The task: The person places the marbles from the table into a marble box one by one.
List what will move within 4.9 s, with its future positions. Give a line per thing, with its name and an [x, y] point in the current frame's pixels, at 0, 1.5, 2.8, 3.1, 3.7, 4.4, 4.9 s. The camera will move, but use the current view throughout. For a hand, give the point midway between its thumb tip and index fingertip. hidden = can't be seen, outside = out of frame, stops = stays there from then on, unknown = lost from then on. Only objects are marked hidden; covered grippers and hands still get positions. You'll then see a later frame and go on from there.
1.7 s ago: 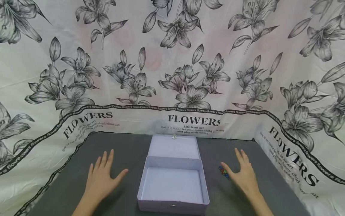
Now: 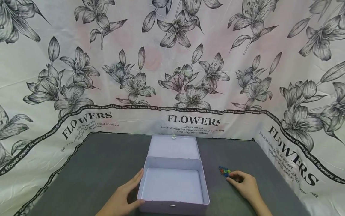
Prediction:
blue glass marble: [227, 177] [202, 160] [164, 157] [163, 162] [158, 180] [160, 188] [160, 188]
right hand: [229, 177] [209, 159] [176, 155] [174, 162] [171, 178] [172, 172] [183, 162]

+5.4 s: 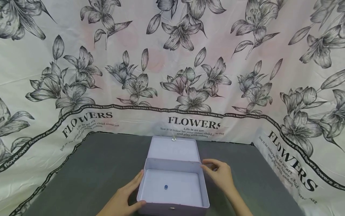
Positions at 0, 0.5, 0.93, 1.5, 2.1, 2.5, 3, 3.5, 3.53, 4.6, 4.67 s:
blue glass marble: hidden hidden hidden [227, 177] [225, 177] [224, 177] [223, 176] [222, 172] [221, 172] [193, 157] [192, 156]
right hand: [204, 163] [228, 168] [231, 174] [230, 175] [227, 176] [225, 176] [225, 175] [224, 172] [223, 172] [197, 157] [195, 156]

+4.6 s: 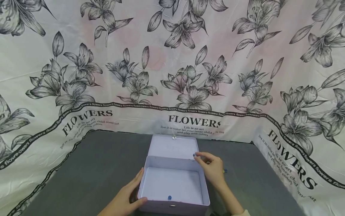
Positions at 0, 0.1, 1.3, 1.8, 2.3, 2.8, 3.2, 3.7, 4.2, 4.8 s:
blue glass marble: [195, 155] [193, 155] [164, 160] [165, 170] [164, 178] [164, 197] stops
right hand: [197, 155] [195, 154] [170, 159] [171, 169] [171, 173] [173, 164] [182, 158] [198, 158] [218, 162] [222, 171]

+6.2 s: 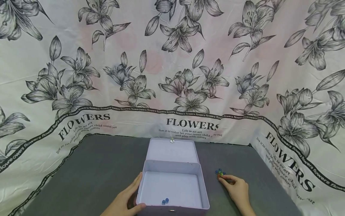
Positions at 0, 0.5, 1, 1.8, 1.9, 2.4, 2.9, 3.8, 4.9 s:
blue glass marble: [219, 178] [216, 173] [212, 166] [188, 155] [183, 154] [168, 153] [164, 161] [162, 182] [165, 182]
right hand: [222, 177] [218, 173] [214, 166] [191, 154] [187, 154] [171, 152] [167, 161] [165, 181] [171, 163]

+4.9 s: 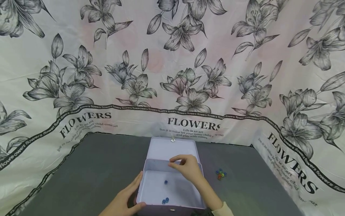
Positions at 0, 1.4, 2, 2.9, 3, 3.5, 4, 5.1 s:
red glass marble: [219, 178] [219, 178] [219, 178] [219, 177] [219, 177] [219, 175] [222, 172] [200, 159]
right hand: [172, 163] [221, 168] [223, 175] [221, 176] [221, 176] [222, 175] [224, 170] [203, 159]

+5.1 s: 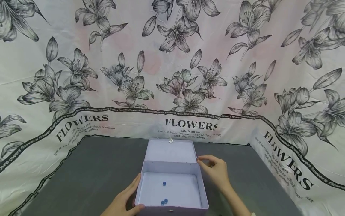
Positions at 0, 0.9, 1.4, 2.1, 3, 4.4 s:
red glass marble: [197, 159] [168, 156] [165, 164] [163, 179] [163, 189] [163, 189]
right hand: [200, 159] [172, 156] [169, 164] [168, 179] [170, 170] [198, 160]

